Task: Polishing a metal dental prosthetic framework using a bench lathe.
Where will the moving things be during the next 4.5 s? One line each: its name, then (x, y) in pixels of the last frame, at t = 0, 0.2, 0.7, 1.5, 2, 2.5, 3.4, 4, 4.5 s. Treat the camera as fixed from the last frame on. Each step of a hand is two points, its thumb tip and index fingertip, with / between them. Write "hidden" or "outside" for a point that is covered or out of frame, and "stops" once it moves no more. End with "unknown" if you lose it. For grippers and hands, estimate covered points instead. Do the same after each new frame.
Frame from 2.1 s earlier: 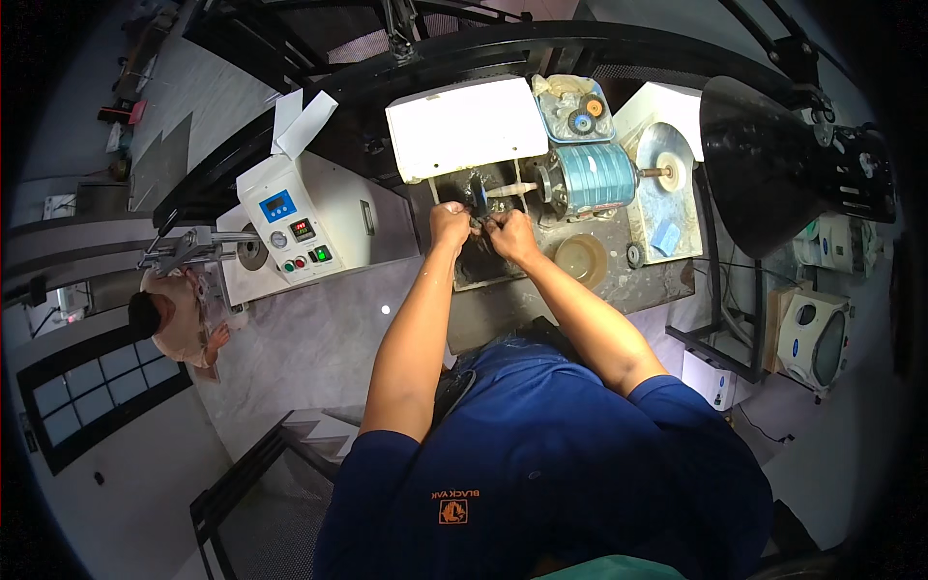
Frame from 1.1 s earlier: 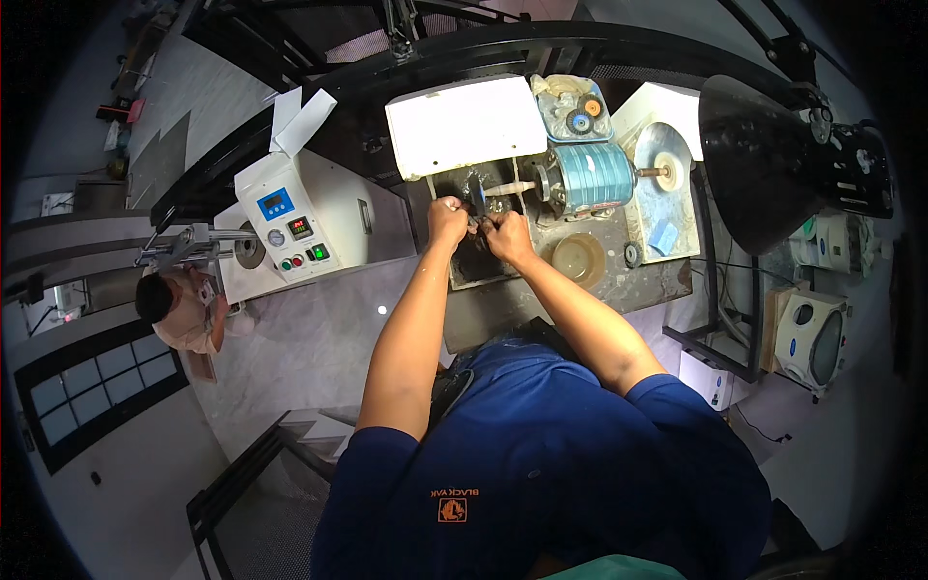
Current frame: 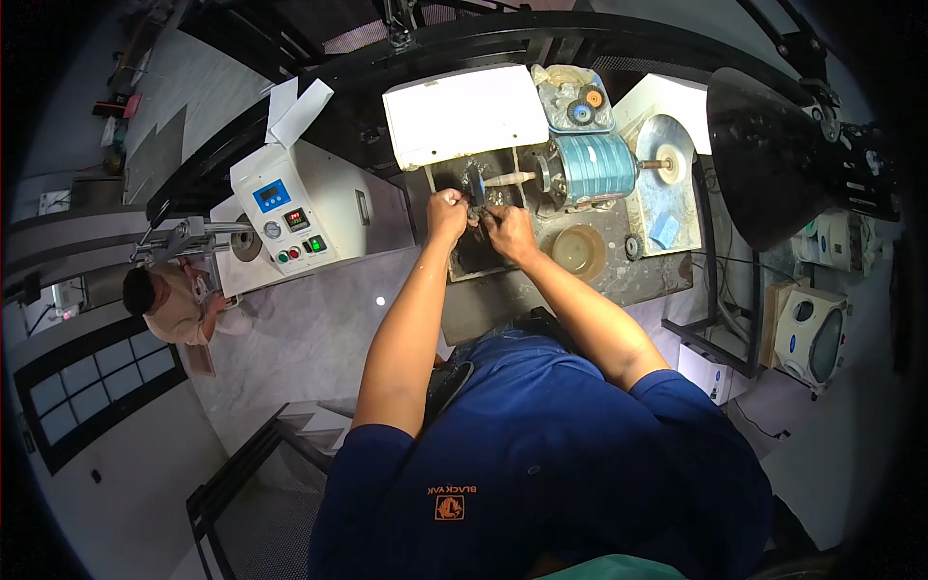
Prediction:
left hand: (467, 194)/(465, 198) (466, 194)/(464, 198) (467, 194)/(469, 198) (465, 196)/(467, 197) (468, 202)/(470, 204) (470, 207)/(474, 209) (457, 216)/(457, 216) (465, 220)/(462, 221) (470, 217)/(471, 215)
right hand: (488, 213)/(487, 208) (486, 213)/(486, 208) (488, 213)/(487, 208) (486, 212)/(485, 207) (492, 212)/(489, 205) (498, 208)/(493, 204) (494, 226)/(492, 192) (501, 251)/(502, 252) (497, 229)/(488, 209)

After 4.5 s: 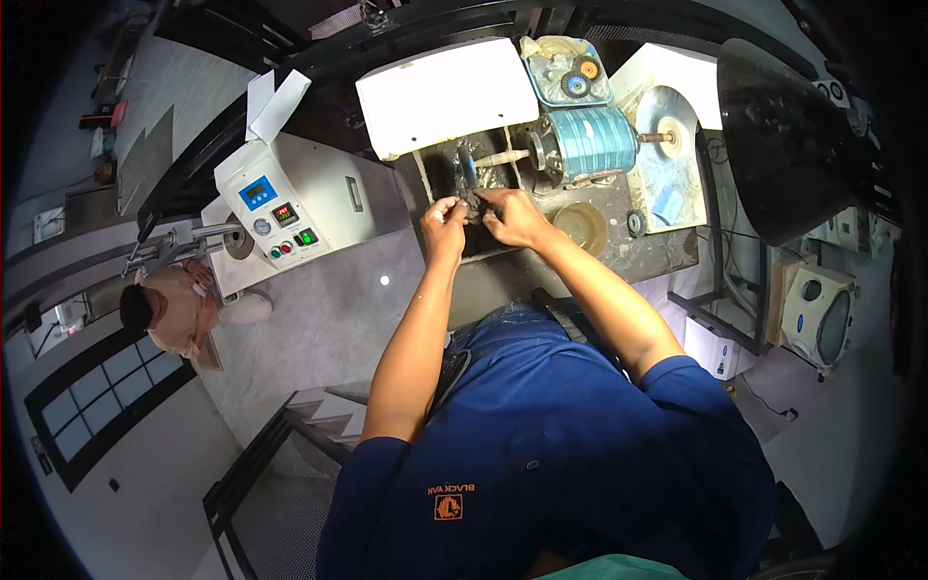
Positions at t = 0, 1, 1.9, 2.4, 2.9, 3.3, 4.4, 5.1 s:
right hand: (491, 211)/(480, 190) (485, 191)/(482, 182) (487, 188)/(483, 180) (486, 190)/(483, 183) (486, 189)/(483, 182) (485, 196)/(480, 186) (486, 190)/(483, 183) (488, 188)/(484, 182)

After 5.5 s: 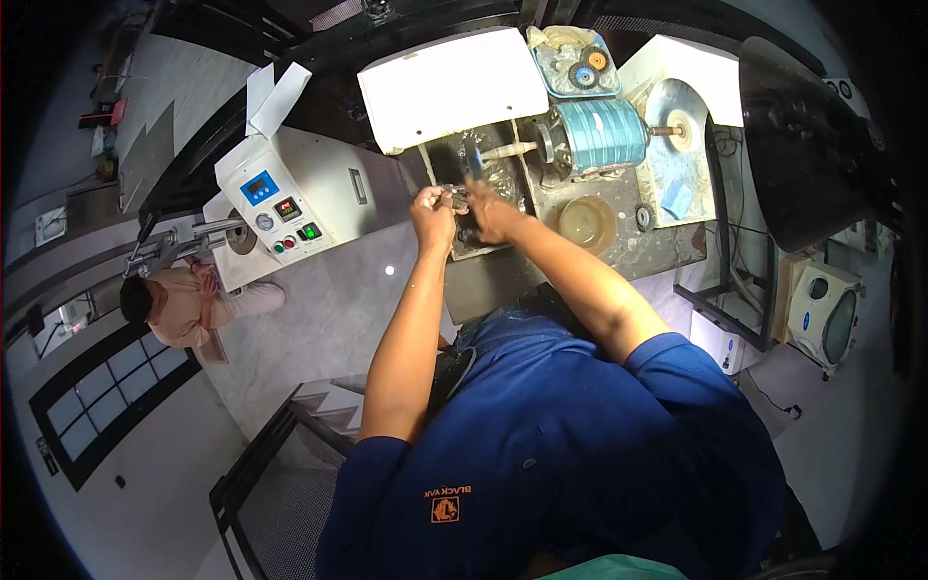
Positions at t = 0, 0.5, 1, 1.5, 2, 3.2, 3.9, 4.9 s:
metal dental framework: (457, 199) (475, 203) (483, 187) stops
left hand: (451, 187)/(454, 186) (465, 192)/(467, 190) (472, 177)/(474, 175) (467, 177)/(468, 174) (463, 178)/(463, 174) (469, 191)/(470, 187) (465, 175)/(466, 176) (469, 183)/(471, 179)
right hand: (480, 226)/(470, 185) (496, 206)/(487, 190) (495, 181)/(491, 168) (496, 181)/(492, 170) (493, 181)/(492, 172) (502, 198)/(491, 177) (493, 180)/(491, 172) (498, 186)/(492, 175)

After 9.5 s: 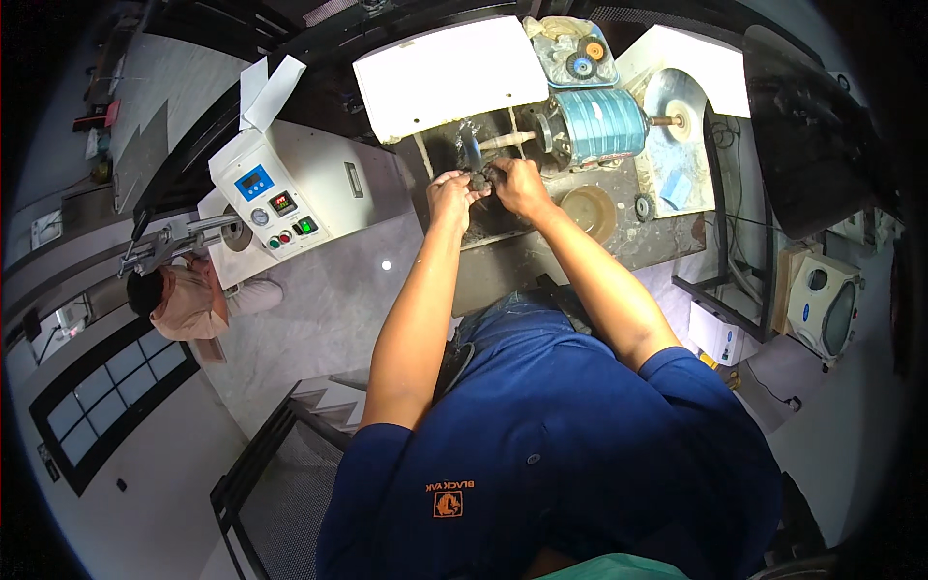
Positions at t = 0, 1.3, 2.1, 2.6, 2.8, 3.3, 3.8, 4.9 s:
metal dental framework: (480, 180) (459, 191) (470, 201) (471, 192) (476, 184) stops
left hand: (464, 170)/(464, 168) (451, 184)/(454, 182) (457, 192)/(456, 188) (464, 185)/(464, 184) (464, 174)/(467, 174) (460, 167)/(465, 171) (460, 161)/(462, 169) (461, 159)/(461, 163)
right hand: (494, 171)/(492, 164) (485, 181)/(493, 160) (499, 230)/(508, 222) (492, 193)/(481, 175) (491, 178)/(487, 167) stops

